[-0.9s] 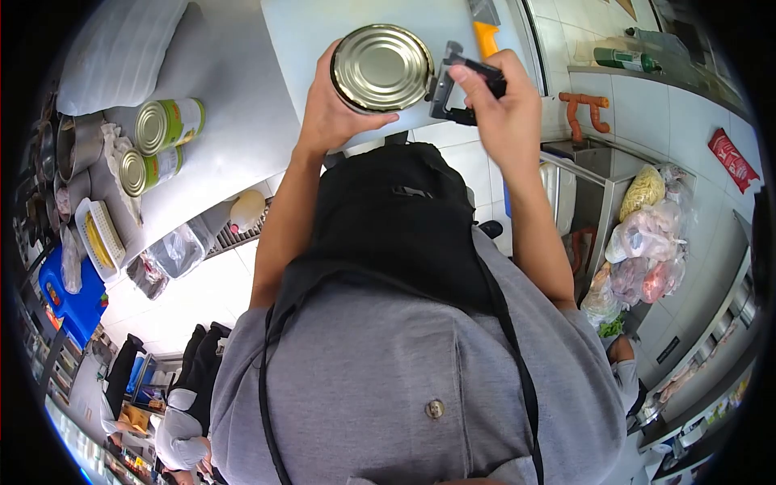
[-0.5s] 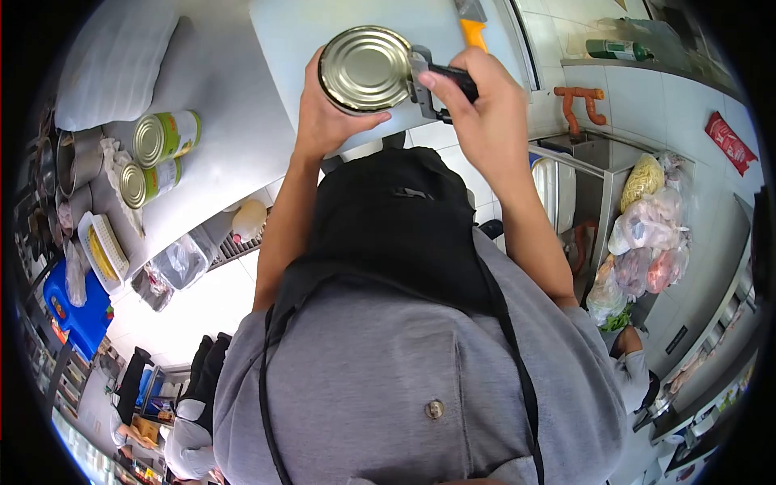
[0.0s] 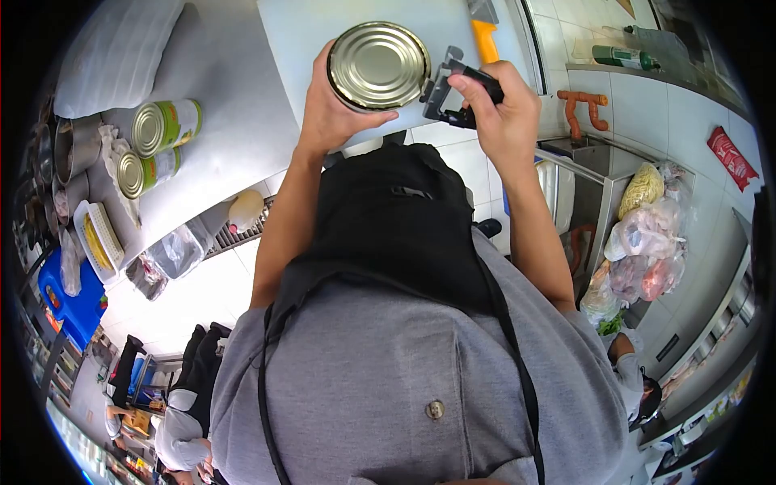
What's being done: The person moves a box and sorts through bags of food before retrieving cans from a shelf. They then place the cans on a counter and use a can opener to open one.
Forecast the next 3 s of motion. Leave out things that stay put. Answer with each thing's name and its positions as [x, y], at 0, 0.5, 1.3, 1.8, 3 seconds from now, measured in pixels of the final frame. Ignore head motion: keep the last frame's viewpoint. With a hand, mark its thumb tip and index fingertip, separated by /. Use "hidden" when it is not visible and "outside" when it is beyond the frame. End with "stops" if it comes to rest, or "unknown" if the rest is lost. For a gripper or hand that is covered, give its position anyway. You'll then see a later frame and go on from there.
black-handled can opener: [458, 90] [455, 86] [446, 97] [445, 103] [445, 105]
right hand: [449, 74]/[470, 81] [436, 76]/[473, 82] [430, 80]/[471, 96] [431, 80]/[469, 97] [440, 69]/[465, 92]

